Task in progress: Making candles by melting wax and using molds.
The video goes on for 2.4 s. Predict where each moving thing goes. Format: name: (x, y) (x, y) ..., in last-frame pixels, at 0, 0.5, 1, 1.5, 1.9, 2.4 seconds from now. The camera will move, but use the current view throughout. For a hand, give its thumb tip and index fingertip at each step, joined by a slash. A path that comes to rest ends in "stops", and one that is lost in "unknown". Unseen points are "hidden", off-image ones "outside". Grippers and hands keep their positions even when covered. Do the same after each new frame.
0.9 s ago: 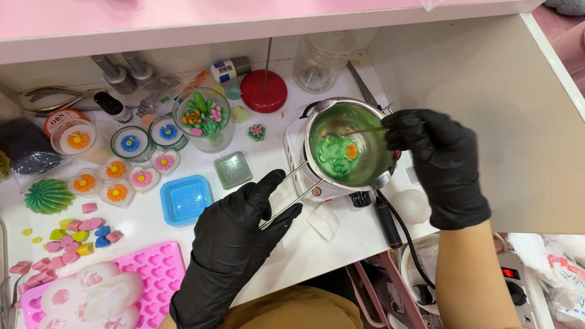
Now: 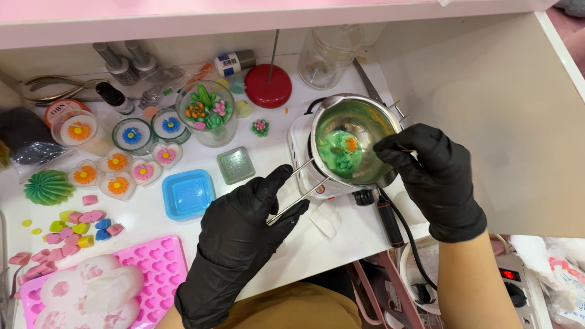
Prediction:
thin metal stirring stick: (369, 149) (387, 133) (395, 137) (381, 142) (385, 132) (371, 137)
right hand: (384, 150)/(388, 143) (416, 129)/(416, 125) (422, 129)/(419, 128) (412, 133)/(402, 136) (410, 132)/(400, 129) (399, 146)/(392, 137)

